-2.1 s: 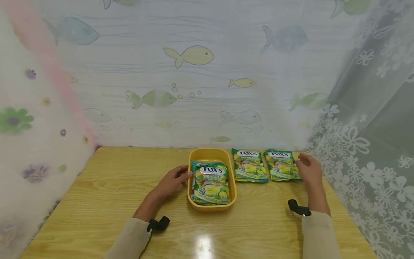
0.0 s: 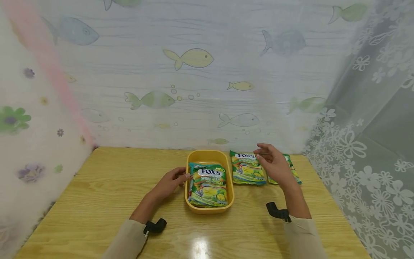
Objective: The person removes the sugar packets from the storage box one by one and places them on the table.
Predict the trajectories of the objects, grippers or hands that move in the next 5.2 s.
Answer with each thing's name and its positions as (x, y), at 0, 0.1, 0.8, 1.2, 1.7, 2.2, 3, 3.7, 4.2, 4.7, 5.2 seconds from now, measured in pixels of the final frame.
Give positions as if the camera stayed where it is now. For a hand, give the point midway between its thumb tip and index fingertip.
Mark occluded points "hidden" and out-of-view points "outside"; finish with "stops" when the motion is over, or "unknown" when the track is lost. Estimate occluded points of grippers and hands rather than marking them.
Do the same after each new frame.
right hand: (255, 150) (252, 151) (232, 157) (222, 161) (212, 166) (207, 168) (212, 167) (211, 168) (213, 164) (213, 173) (211, 173)

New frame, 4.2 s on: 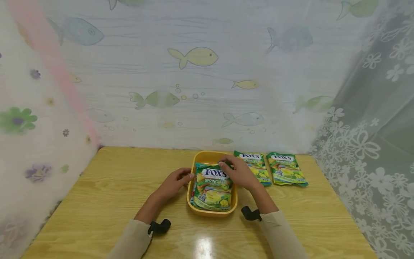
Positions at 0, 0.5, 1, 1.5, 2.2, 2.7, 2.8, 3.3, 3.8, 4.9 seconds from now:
green Fox's candy packet: (213, 187) (212, 188) (212, 188) (211, 188) (211, 186) (221, 174) (225, 173) (241, 177) (251, 182) (260, 203)
right hand: (217, 164) (217, 174) (214, 173) (216, 181) (216, 177) (233, 165) (237, 165) (249, 165) (258, 169) (264, 189)

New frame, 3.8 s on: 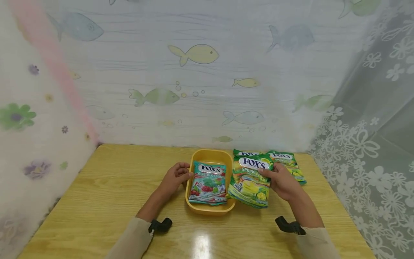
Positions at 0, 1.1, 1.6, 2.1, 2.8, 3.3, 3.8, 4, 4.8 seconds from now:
green Fox's candy packet: (252, 181) (260, 202) (258, 206) stops
right hand: (258, 167) (264, 187) (260, 190) (264, 188) (267, 185) (266, 183) (258, 175) (255, 173) (234, 168)

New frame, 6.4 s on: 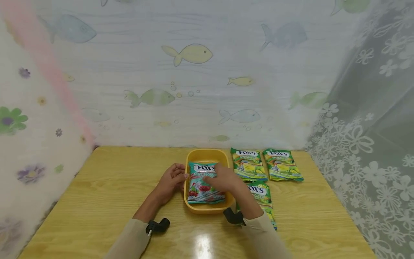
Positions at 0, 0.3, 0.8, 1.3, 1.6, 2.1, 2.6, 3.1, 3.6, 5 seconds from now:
right hand: (208, 174) (206, 175) (207, 171) (209, 166) (210, 166) (211, 168) (214, 166) (211, 163) (207, 167) (213, 161)

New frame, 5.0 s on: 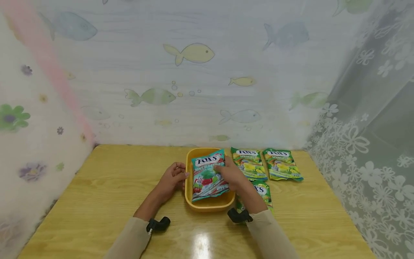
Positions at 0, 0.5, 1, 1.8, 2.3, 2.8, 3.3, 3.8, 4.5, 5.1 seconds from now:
teal Fox's mint candy packet: (210, 176) (212, 174) (215, 174) (221, 177) (228, 178) (236, 180) (245, 183) (251, 186) (263, 191) (274, 191)
right hand: (214, 161) (217, 159) (221, 160) (232, 163) (235, 164) (242, 166) (248, 168) (254, 171) (263, 176) (276, 178)

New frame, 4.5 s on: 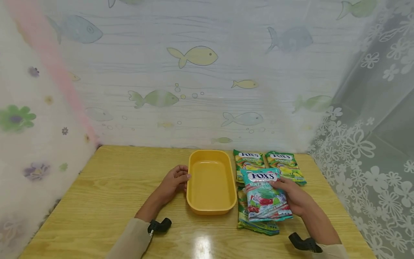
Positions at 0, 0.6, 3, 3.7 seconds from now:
teal Fox's mint candy packet: (266, 194) (277, 195) hidden (298, 206)
right hand: (266, 179) (279, 182) unknown

